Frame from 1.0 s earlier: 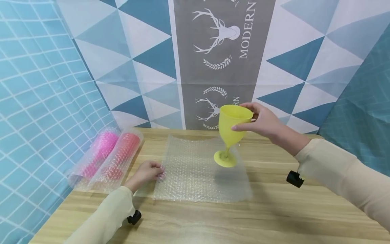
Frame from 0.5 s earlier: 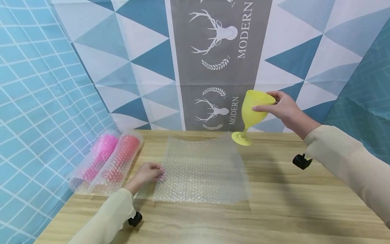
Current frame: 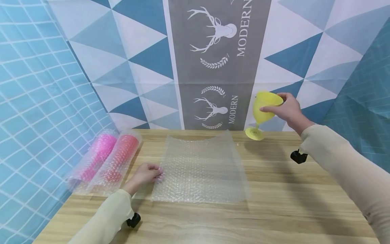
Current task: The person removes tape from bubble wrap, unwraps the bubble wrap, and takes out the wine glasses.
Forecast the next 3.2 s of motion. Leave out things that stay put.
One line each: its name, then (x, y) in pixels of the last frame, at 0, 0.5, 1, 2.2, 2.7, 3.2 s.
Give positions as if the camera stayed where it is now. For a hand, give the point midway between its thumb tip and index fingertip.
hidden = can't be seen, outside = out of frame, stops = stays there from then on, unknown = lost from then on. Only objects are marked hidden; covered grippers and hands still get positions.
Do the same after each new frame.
yellow plastic wine glass: (263, 113) (266, 118) (267, 121) stops
right hand: (268, 101) (270, 108) (271, 112) (274, 108) (255, 112) (244, 141)

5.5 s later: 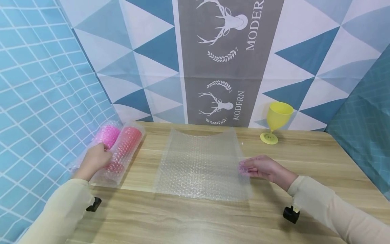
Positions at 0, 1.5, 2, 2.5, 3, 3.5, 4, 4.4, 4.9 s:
red plastic wine glass: (124, 147) (141, 149) (147, 148) (148, 148) (150, 146) (152, 143) (160, 134) (178, 137) (188, 147)
clear bubble wrap sheet: (121, 154) (137, 155) (143, 154) (146, 154) (148, 152) (149, 149) (157, 143) (175, 146) (186, 157)
left hand: (104, 152) (116, 152) (127, 162) (136, 162) unknown

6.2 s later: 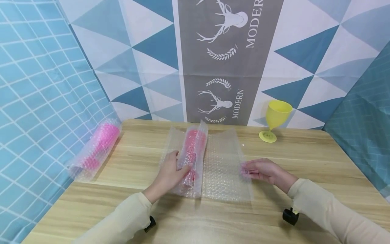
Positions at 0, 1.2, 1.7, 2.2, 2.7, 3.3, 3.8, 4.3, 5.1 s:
left hand: (181, 158) (184, 168) (188, 172) (188, 172) (186, 170) (186, 169) (186, 167) (189, 169) (189, 169)
right hand: (239, 168) (232, 135) (220, 132) (214, 132) (212, 134) (208, 135) (202, 135) (197, 136) (190, 135)

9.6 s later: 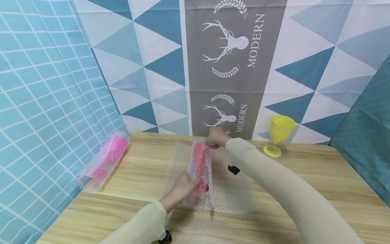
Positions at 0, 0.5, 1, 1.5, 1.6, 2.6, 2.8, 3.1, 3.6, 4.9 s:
clear bubble wrap sheet: (201, 174) (202, 173) (203, 173) (204, 173) (204, 173) (207, 174) (208, 174) stops
right hand: (207, 144) (211, 143) (220, 143) (224, 144) (225, 145) (216, 164) (219, 174) (225, 184) (226, 192) (226, 191)

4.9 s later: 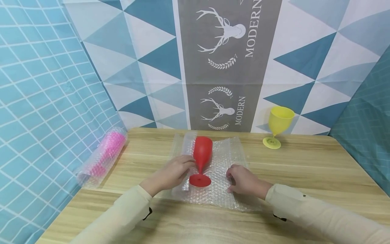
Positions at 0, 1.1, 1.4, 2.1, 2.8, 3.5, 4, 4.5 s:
clear bubble wrap sheet: (208, 170) (200, 169) (198, 170) (197, 170) (197, 171) (194, 169) stops
left hand: (189, 171) (161, 165) (157, 169) (158, 175) (158, 171) (156, 169) (158, 170) (158, 174)
right hand: (225, 186) (225, 186) (225, 186) (224, 184) (225, 186) (223, 182) (220, 173) (217, 163)

